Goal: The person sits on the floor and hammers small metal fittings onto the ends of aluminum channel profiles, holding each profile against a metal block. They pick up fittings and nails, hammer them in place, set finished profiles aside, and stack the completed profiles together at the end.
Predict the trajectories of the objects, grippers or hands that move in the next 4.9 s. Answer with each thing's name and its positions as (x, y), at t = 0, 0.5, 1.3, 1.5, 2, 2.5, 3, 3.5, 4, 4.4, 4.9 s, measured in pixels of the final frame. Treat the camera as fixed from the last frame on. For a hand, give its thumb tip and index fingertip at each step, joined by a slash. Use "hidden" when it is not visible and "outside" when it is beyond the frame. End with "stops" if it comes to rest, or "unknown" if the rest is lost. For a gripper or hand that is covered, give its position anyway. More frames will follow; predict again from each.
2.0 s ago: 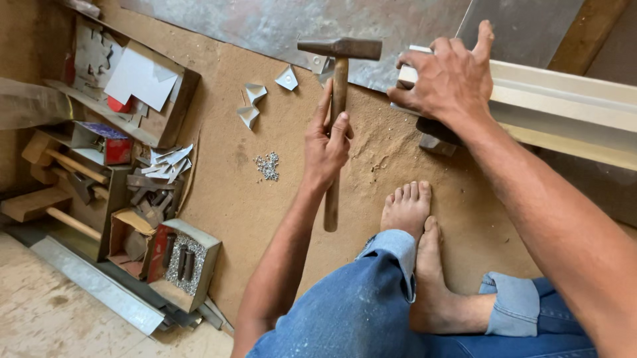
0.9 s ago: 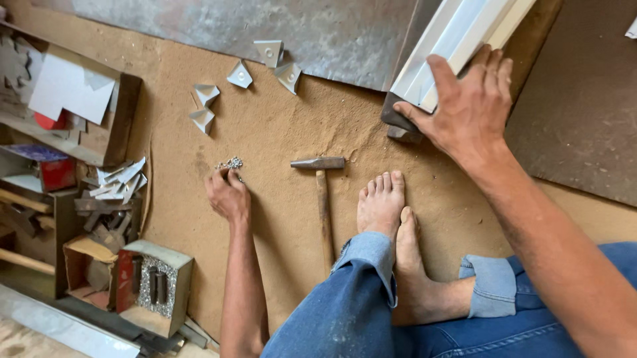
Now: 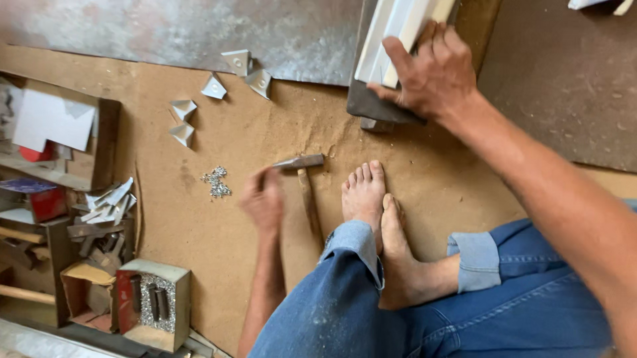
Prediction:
wooden-handled hammer: (307, 195) (307, 195) (324, 132) (317, 95) (330, 96) (328, 105) (297, 179) (295, 198) (329, 187) (386, 169) (382, 173)
long aluminum channel profile: (403, 35) (398, 32) (393, 24) (391, 25) (394, 21) (389, 29) (393, 27) (471, 62) (436, 71) (435, 66) (431, 70)
left hand: (272, 171)/(271, 166) (417, 121)/(408, 111) (337, 122)/(313, 127) (341, 84)/(317, 91) (357, 105)/(327, 96) (353, 116)/(334, 101) (310, 174)/(304, 185) (301, 207)/(295, 207) (318, 218)/(305, 208) (349, 203)/(330, 195) (338, 199)/(324, 187)
right hand: (370, 92)/(398, 50) (378, 81)/(406, 21) (375, 80)/(395, 26) (373, 77)/(392, 21) (394, 49)/(397, 2) (378, 77)/(390, 22) (372, 79)/(393, 35) (426, 119)/(464, 90) (395, 130)/(424, 101) (402, 119)/(419, 104) (398, 118)/(416, 90)

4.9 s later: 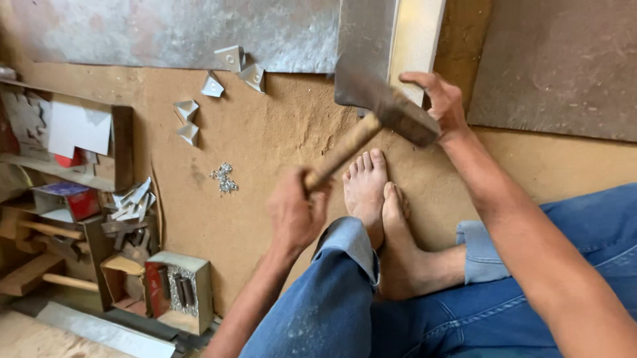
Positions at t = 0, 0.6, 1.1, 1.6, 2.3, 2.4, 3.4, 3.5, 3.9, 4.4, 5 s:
wooden-handled hammer: (338, 157) (353, 209) (287, 190) (260, 172) (260, 172) (260, 172) (260, 172) (260, 172) (260, 172) (291, 192) (280, 167)
long aluminum channel profile: (417, 46) (419, 50) (371, 52) (356, 43) outside outside (325, 7) (331, 14) (342, 14) (348, 29) (349, 35)
left hand: (326, 186)/(312, 174) (347, 182)/(335, 168) (315, 200)/(313, 204) (212, 190)/(212, 191) (356, 93)/(338, 89) (365, 93)/(336, 78) (327, 99)/(328, 84) (333, 99)/(333, 82) (346, 97)/(343, 78) (307, 205)/(303, 208) (310, 184)/(293, 178)
right hand: (387, 100)/(404, 68) (389, 122)/(396, 69) (393, 106)/(384, 75) (377, 106)/(396, 52) (408, 61)/(420, 25) (410, 47)/(421, 15) (339, 3)/(350, 8) (349, 13)/(369, 25) (348, 106)/(340, 51) (358, 113)/(346, 56) (365, 86)/(346, 58)

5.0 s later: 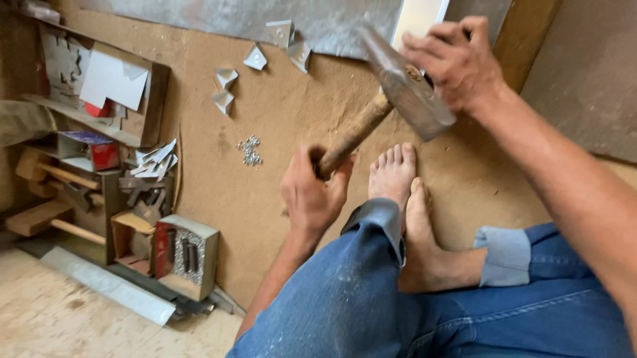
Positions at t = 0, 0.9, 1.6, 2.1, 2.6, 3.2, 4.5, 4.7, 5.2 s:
wooden-handled hammer: (353, 137) (340, 181) (396, 98) (314, 168) (314, 168) (314, 168) (314, 168) (321, 174) (307, 71)
long aluminum channel profile: (420, 28) (428, 8) hidden hidden outside outside (498, 28) (501, 26) (494, 23)
small metal corner fitting: (255, 58) (255, 58) (255, 58) (255, 58) (287, 60) (419, 112) (372, 22) (371, 8) outside
left hand: (356, 167)/(338, 159) (343, 192)/(335, 194) (405, 123)/(388, 112) (285, 102)/(277, 93) (295, 73)/(291, 73) (406, 143)/(407, 103) (346, 110)/(328, 98) (332, 179)/(322, 177) (325, 80)/(322, 72)
right hand: (417, 83)/(407, 51) (391, 87)/(403, 45) unknown

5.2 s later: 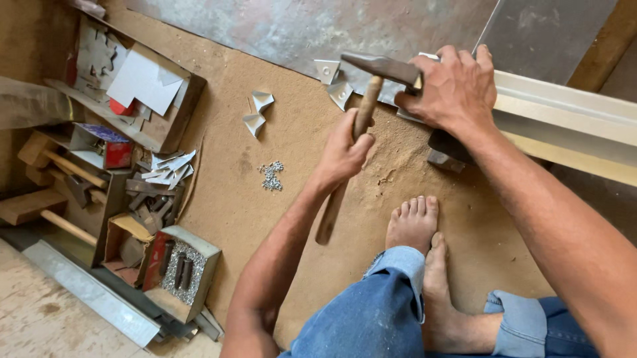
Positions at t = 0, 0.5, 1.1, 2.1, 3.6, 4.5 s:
wooden-handled hammer: (358, 127) (344, 165) (349, 212) (349, 212) (430, 198) (475, 228)
long aluminum channel profile: (542, 117) (526, 109) (526, 82) (576, 133) (535, 124) (528, 133)
small metal corner fitting: (424, 62) (421, 76) hidden hidden hidden hidden
left hand: (367, 133)/(365, 125) (358, 167)/(353, 156) (266, 181)/(263, 183) (488, 175)/(488, 166) (418, 222)/(407, 205) (461, 217)/(439, 204)
right hand: (396, 99)/(416, 69) (402, 106)/(417, 78) (445, 131)/(493, 81) (515, 173)/(563, 143) (470, 167)/(496, 146) (474, 174)/(498, 137)

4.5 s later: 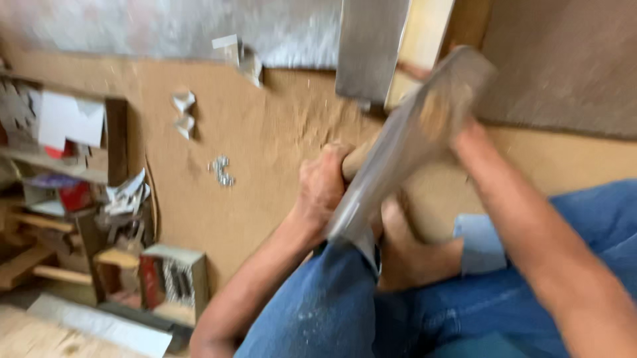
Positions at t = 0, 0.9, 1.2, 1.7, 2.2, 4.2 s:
wooden-handled hammer: (373, 159) (262, 175) stops
long aluminum channel profile: (423, 45) (396, 17) (396, 17) (396, 17) (396, 17) (350, 49)
left hand: (368, 152)/(349, 146) (226, 170)/(222, 173) (220, 179)/(219, 177) (328, 121)/(327, 115) (353, 93)/(356, 79) (349, 102)/(345, 81)
right hand: (394, 104)/(406, 59) (397, 103)/(433, 42) (430, 110)/(469, 66) (443, 93)/(475, 65) (441, 98)/(461, 74) unknown

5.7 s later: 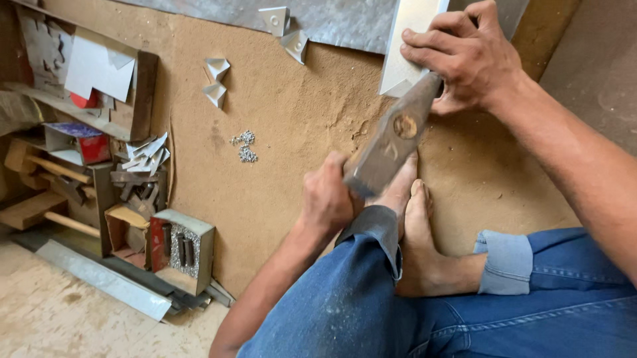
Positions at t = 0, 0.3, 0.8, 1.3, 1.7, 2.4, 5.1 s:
wooden-handled hammer: (363, 164) (348, 131) (343, 134) (350, 132) (316, 164) (398, 120) (319, 189)
long aluminum channel profile: (413, 42) (415, 29) (422, 9) (413, 41) outside outside outside
left hand: (361, 160)/(349, 148) (353, 154)/(335, 145) (347, 149)/(337, 139) (352, 139)/(337, 129) (331, 159)/(326, 163) (415, 118)/(392, 109) (229, 105)/(210, 100)
right hand: (425, 105)/(409, 53) (418, 99)/(408, 48) (413, 109)/(403, 48) (419, 108)/(409, 49) (376, 46)/(413, 32) outside (565, 36)/(567, 37)

